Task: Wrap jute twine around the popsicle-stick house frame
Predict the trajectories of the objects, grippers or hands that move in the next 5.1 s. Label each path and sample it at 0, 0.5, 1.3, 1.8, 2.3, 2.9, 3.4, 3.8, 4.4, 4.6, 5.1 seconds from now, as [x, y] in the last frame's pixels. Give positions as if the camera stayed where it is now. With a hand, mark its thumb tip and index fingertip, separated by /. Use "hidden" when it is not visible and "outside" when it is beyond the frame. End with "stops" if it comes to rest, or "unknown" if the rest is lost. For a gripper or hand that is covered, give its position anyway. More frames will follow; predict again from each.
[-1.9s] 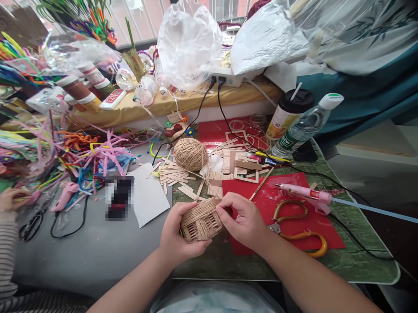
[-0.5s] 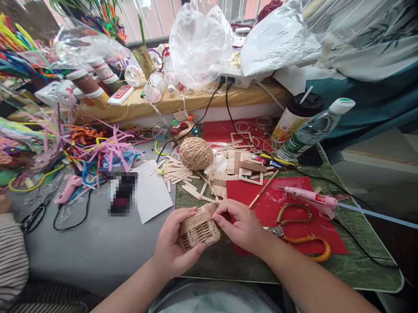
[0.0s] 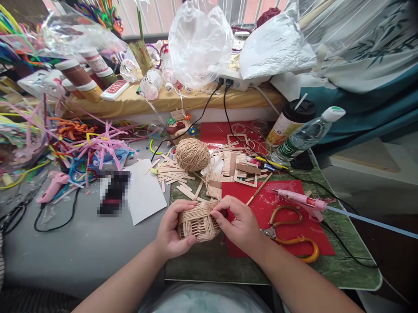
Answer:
twine-wrapped popsicle-stick house frame: [199, 222] [202, 221] [202, 219] [198, 218] [198, 214] [201, 217] [196, 213] [199, 216] [204, 214] [203, 214] [205, 218]
left hand: [197, 238]/[194, 210] [206, 220]/[207, 203] [208, 233]/[200, 203] [205, 242]/[196, 201] [196, 221]/[195, 201] [208, 229]/[203, 198] [200, 225]/[192, 199] [192, 230]/[193, 201] [203, 209]/[199, 204] [201, 207]/[197, 205] [212, 236]/[209, 196]

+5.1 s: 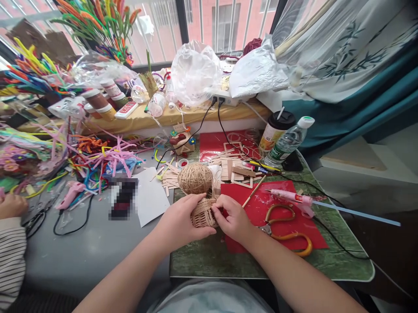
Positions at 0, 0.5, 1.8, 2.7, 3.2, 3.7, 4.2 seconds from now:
twine-wrapped popsicle-stick house frame: [204, 214] [200, 216] [194, 215] stops
ball of jute twine: [195, 178] [195, 178] [195, 162] [205, 129] [212, 139] [213, 146] [213, 146]
left hand: [210, 229]/[207, 195] [203, 229]/[197, 201] [200, 167]/[192, 147] [200, 123]/[192, 120] [210, 148]/[211, 131] [199, 177]/[207, 174] [198, 171]/[203, 173]

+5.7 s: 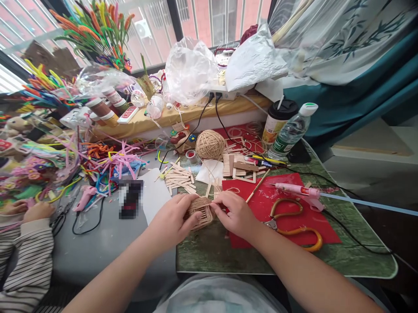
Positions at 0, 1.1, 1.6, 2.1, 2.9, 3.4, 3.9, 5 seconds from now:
twine-wrapped popsicle-stick house frame: [199, 214] [200, 213] [202, 213] [204, 215] [208, 215] [205, 215] stops
pink hot glue gun with long glue stick: [299, 191] [299, 191] [299, 191] [299, 191] [305, 195] [309, 197] [245, 223] [245, 224]
left hand: [199, 213]/[200, 201] [198, 227]/[197, 198] [203, 227]/[201, 199] [205, 231]/[203, 211] [198, 209]/[201, 210] [197, 206]/[200, 206] [199, 210]/[201, 210] [198, 210]/[201, 210]

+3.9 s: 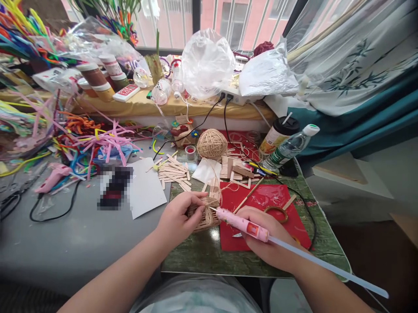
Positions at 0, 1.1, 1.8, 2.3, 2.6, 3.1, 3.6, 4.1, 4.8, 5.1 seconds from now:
pink hot glue gun with long glue stick: [244, 226] [243, 226] [272, 206] [287, 204] stops
left hand: [199, 208]/[202, 208] [199, 207]/[202, 208] [198, 208]/[201, 208] [199, 207]/[202, 208] [199, 207]/[202, 207] [199, 208]/[202, 207] [199, 207]/[202, 207] [205, 206]/[208, 195] [199, 222]/[198, 193] [197, 228]/[193, 197]
right hand: [249, 237]/[241, 233] [249, 238]/[250, 237] [276, 218]/[268, 212] [294, 218]/[300, 217] [247, 222]/[238, 211] [221, 208]/[217, 208] [221, 208]/[217, 210] [220, 206]/[220, 212] [227, 204]/[226, 205] [225, 203]/[222, 204]

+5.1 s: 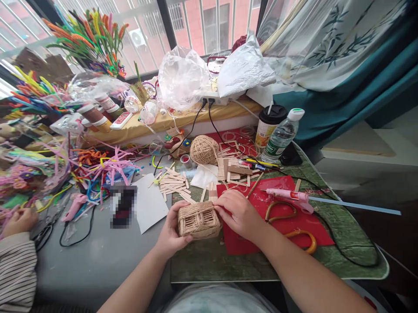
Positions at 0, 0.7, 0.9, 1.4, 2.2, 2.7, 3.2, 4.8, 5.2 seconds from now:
twine-wrapped popsicle-stick house frame: [199, 221] [205, 228] [204, 230] [200, 233] stops
left hand: [190, 237]/[186, 206] [199, 226]/[206, 214] [206, 243]/[207, 216] [197, 209]/[199, 200] [200, 166]/[200, 168] [142, 139]/[148, 155] [146, 188]/[143, 189] unknown
right hand: [217, 207]/[214, 209] [215, 211]/[212, 212] [218, 210]/[210, 206] [226, 192]/[224, 186] [225, 197]/[224, 204] [233, 210]/[234, 224] [248, 199]/[241, 206] [247, 197]/[253, 212] [244, 192]/[247, 194]

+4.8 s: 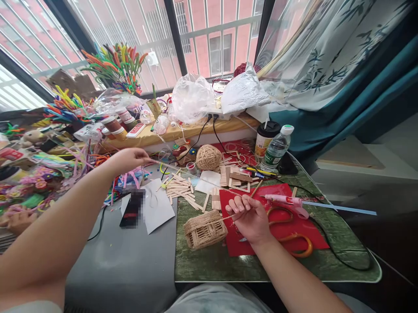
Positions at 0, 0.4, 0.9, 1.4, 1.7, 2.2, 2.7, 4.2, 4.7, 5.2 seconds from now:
right hand: [246, 197]/[251, 211] [244, 194]/[247, 196] [215, 225]/[209, 221] [215, 220]/[214, 222] [214, 220]/[216, 224] [225, 214]/[226, 218] [219, 220]/[220, 222] [218, 225]/[220, 231] [223, 218]/[227, 225] [216, 225]/[217, 228]

